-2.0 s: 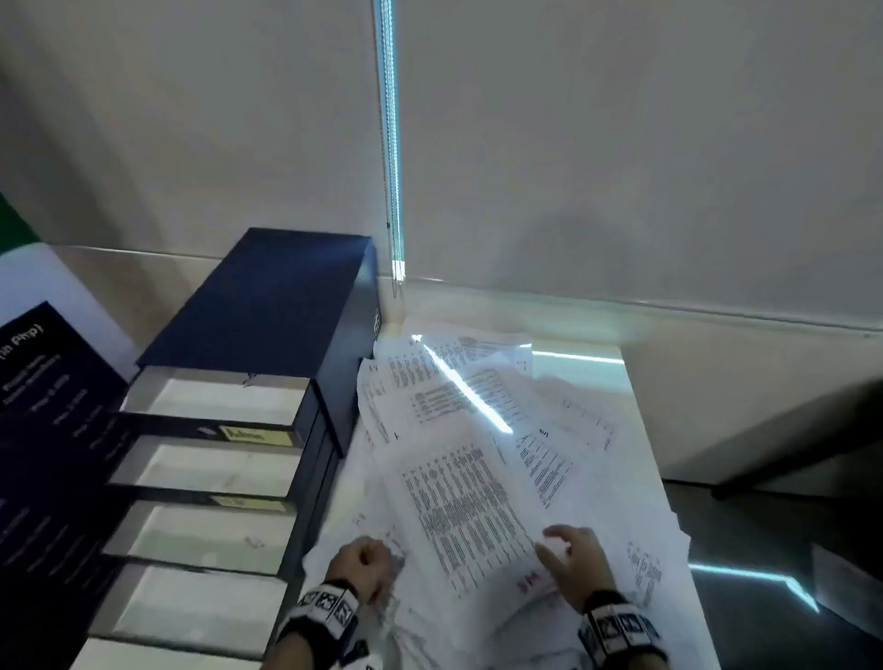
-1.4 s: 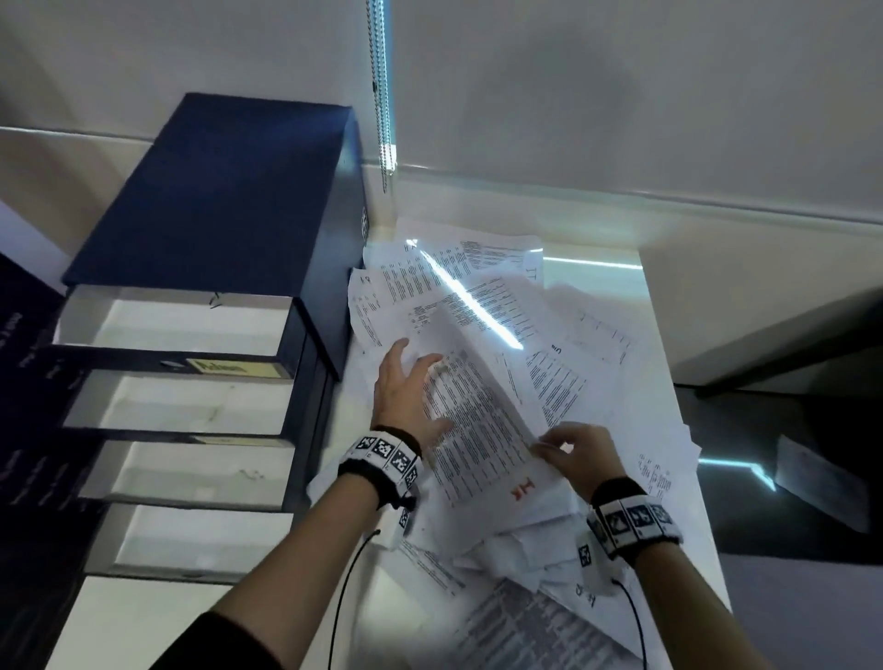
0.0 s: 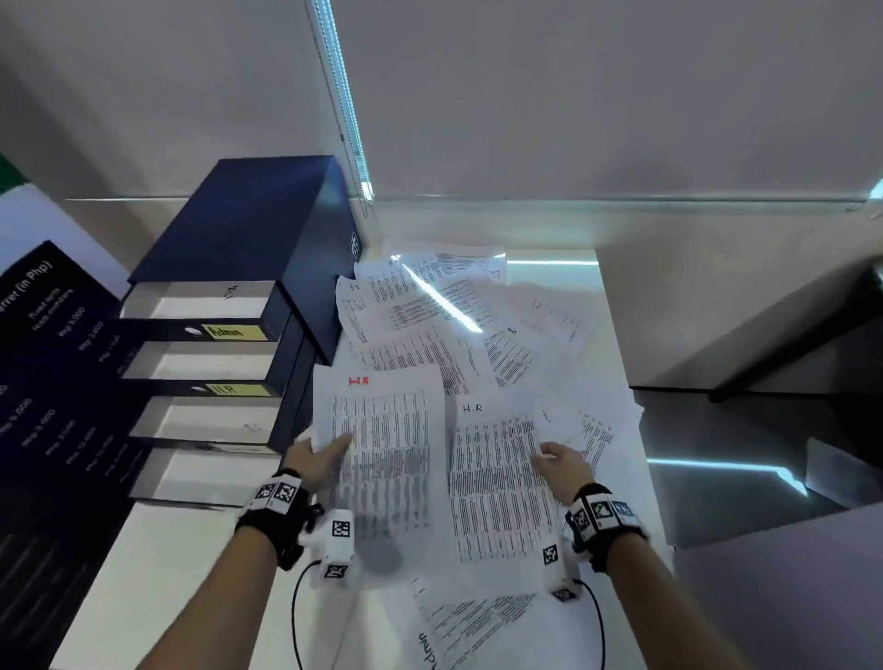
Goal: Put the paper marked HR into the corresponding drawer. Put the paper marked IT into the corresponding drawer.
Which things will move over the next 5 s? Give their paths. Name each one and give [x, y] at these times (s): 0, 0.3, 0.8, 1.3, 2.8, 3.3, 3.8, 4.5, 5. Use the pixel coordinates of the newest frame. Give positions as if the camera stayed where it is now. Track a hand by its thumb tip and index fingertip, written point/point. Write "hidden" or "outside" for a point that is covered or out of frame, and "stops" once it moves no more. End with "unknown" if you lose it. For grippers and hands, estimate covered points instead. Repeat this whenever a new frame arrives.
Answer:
papers marked HR, top one in red: [386, 467] [439, 505] [451, 279] [425, 373] [145, 380] [172, 363] [202, 359] stops
papers marked HR in black: hidden hidden hidden hidden hidden hidden [368, 371] [401, 376] [410, 486]
left hand: [357, 429]/[333, 443] [405, 472]/[383, 481] [397, 325]/[384, 312] [375, 394]/[360, 412] [109, 395]/[108, 380] [127, 395]/[139, 377] [164, 353]/[166, 344] [419, 415]/[460, 372] [402, 414]/[392, 415]
right hand: [528, 455]/[540, 447] [473, 490]/[482, 466] [515, 316]/[518, 297] [457, 404]/[468, 413] [211, 387]/[211, 378] [219, 368]/[222, 360] [373, 382]/[383, 378] [476, 439]/[472, 436] [491, 440]/[511, 429]

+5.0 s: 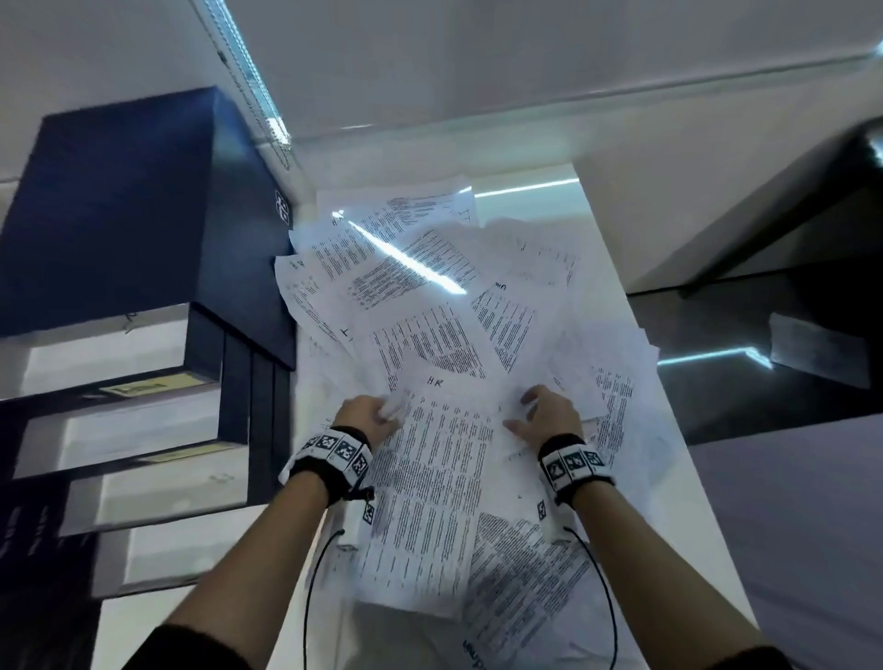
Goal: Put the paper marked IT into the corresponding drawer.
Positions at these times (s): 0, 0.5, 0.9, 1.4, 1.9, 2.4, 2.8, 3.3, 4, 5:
papers marked HR in black: [425, 490] [399, 509] [405, 412] [364, 374] [413, 519] [425, 340] [463, 360] [259, 444] [128, 478] [144, 428]
left hand: [400, 421]/[387, 422] [357, 456]/[348, 454] [380, 413]/[370, 405] [274, 350]/[226, 307] [374, 470]/[366, 461] [342, 337]/[338, 326] [394, 384]/[388, 376] [101, 471]/[105, 431] outside [229, 427]/[233, 415]
right hand: [506, 423]/[524, 404] [535, 350]/[534, 347] [473, 328]/[464, 329] [451, 397]/[482, 326] [415, 483]/[472, 427] [456, 392]/[451, 407] [493, 405]/[504, 410] [274, 479]/[248, 437] [114, 505]/[123, 475] [379, 398]/[386, 344]

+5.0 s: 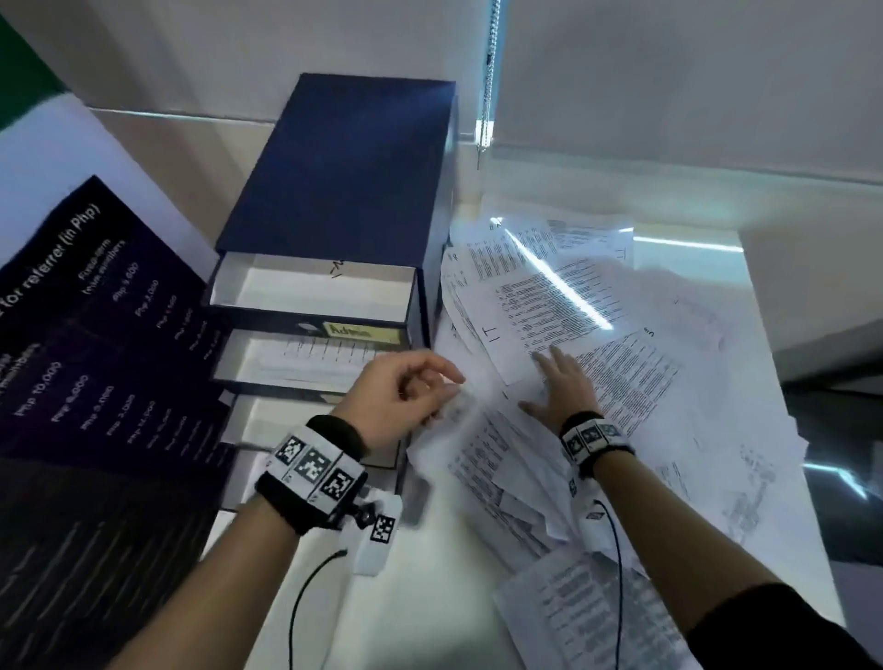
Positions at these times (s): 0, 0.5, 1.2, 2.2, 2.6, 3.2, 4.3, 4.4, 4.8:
paper marked IT: [548, 309] [548, 309] [588, 439] [605, 370] [629, 384] [607, 423] [669, 367] [606, 377] [338, 538]
papers marked HR in black: [628, 376] [628, 376] [628, 376] [542, 343] [539, 381] [515, 410] hidden hidden [582, 457]
left hand: [450, 391]/[456, 381] [483, 375]/[481, 357] [530, 407]/[519, 396] [539, 352]/[487, 311] [518, 377]/[511, 388] [505, 400]/[476, 404] [527, 357]/[531, 362] [528, 361]/[540, 375] [261, 533]/[273, 497]
right hand: [518, 404]/[535, 355] [552, 381]/[553, 391] [604, 429]/[618, 384] [639, 403]/[647, 390] [659, 413]/[673, 411] [661, 456]/[658, 446] [762, 411]/[757, 400] [688, 409]/[681, 397] [409, 556]/[440, 589]

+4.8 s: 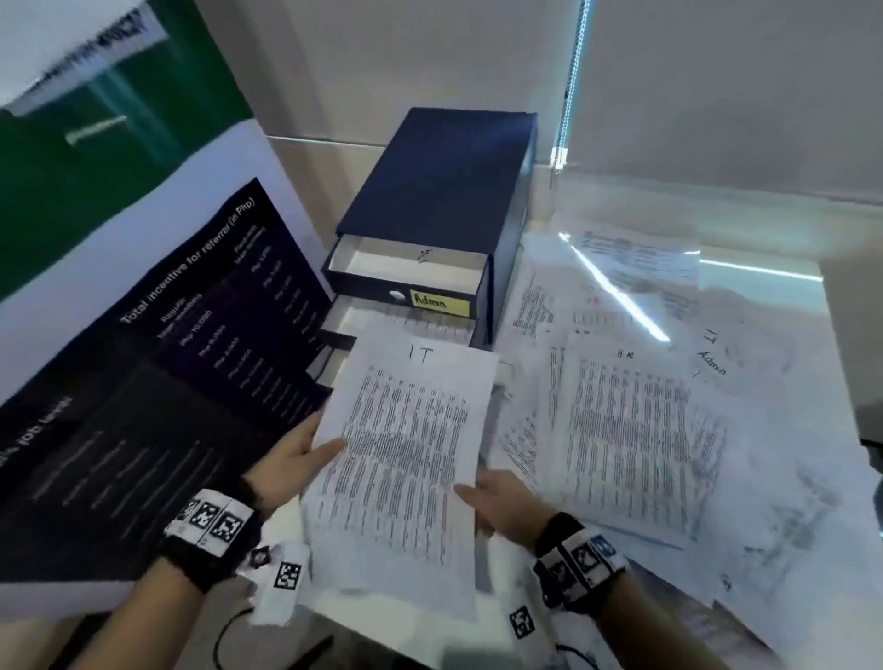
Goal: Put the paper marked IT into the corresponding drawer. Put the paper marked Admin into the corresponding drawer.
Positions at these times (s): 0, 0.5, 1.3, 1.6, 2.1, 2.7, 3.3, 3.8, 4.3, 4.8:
paper marked IT: [397, 463] [324, 475] [376, 462] [392, 434] stops
papers marked HR in black: [624, 445] [624, 445] [624, 445] [624, 445] [612, 437] [617, 414] [480, 387] [346, 422] [382, 375] [410, 339]
left hand: [343, 441]/[353, 417] [263, 456]/[288, 433] [303, 454]/[324, 438] [332, 415]/[341, 409] [482, 444]/[510, 437] [600, 389]/[560, 387] [433, 377]/[432, 403] [244, 388]/[246, 353] [307, 353]/[306, 339] [345, 345]/[351, 329]
right hand: [453, 486]/[477, 520] [384, 518]/[392, 543] [435, 477]/[443, 499] [563, 453]/[562, 458] [625, 460]/[681, 443] [682, 432]/[684, 428] [544, 374]/[569, 328] [380, 429]/[381, 399] [400, 384]/[449, 339] [424, 346]/[434, 333]

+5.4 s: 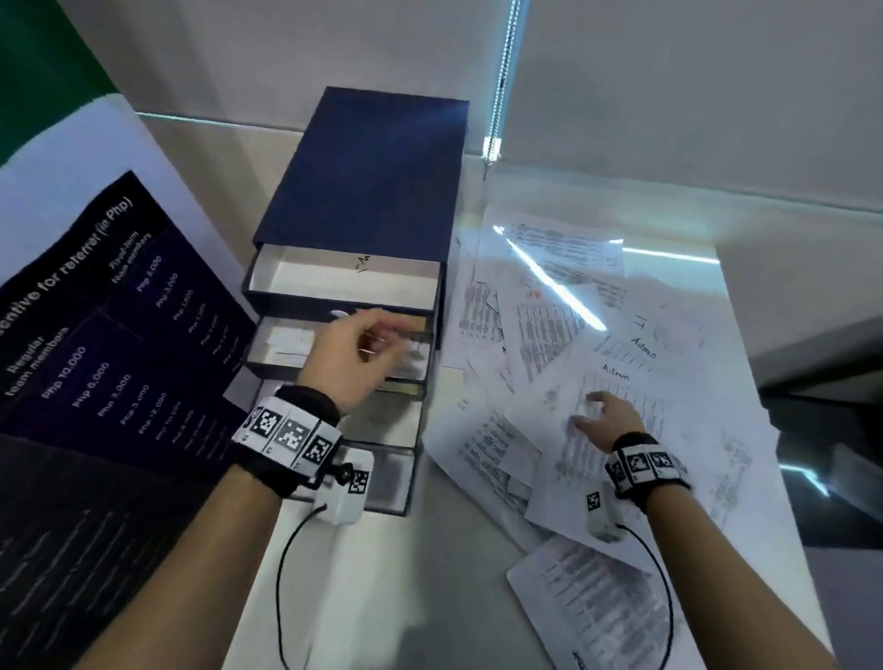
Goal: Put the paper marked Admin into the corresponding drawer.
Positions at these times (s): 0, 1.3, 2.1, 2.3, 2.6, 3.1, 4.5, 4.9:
papers marked Admin: [607, 449] [615, 457] [615, 497] [593, 499] [604, 431] [663, 367] [321, 355] [325, 320]
left hand: [405, 346]/[411, 331] [594, 462]/[583, 451] [502, 429]/[499, 437] [549, 451]/[509, 444] [575, 429]/[547, 411] [606, 374]/[602, 355] [189, 386]/[186, 345] [230, 346]/[229, 316]
right hand: [572, 419]/[589, 401] [686, 465]/[695, 464] [691, 508]/[695, 508] [660, 507]/[661, 506] [669, 439]/[682, 433] [718, 387]/[730, 373] [402, 364]/[401, 336] [385, 393]/[371, 377]

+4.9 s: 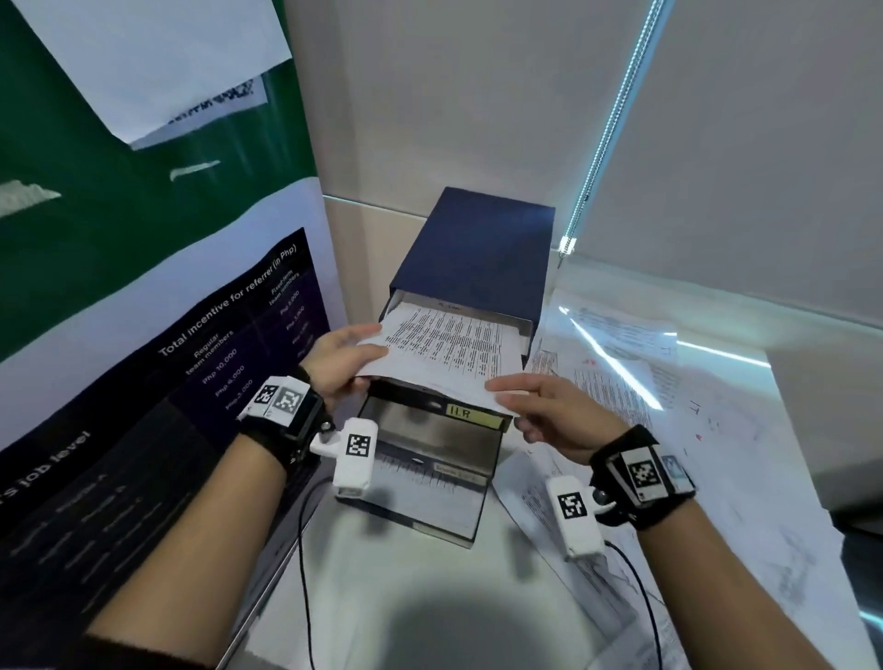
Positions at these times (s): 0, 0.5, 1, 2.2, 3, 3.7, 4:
papers marked Admin: [444, 348] [463, 324] stops
paper marked HR in red: [621, 406] [616, 411] [610, 417] [708, 507] [711, 370] [435, 432] [419, 431]
papers marked Admin: hidden hidden hidden [613, 481] [665, 494] stops
left hand: [384, 352]/[381, 332] [428, 311]/[423, 297] [595, 426]/[598, 424] [579, 450]/[568, 443] [660, 380]/[621, 366] [402, 432]/[412, 402] [378, 423]/[390, 411]
right hand: [501, 401]/[488, 390] [534, 341]/[533, 330] [650, 460]/[679, 459] [766, 539]/[766, 546] [773, 403]/[778, 389] [510, 464]/[495, 441] [495, 469]/[481, 457]

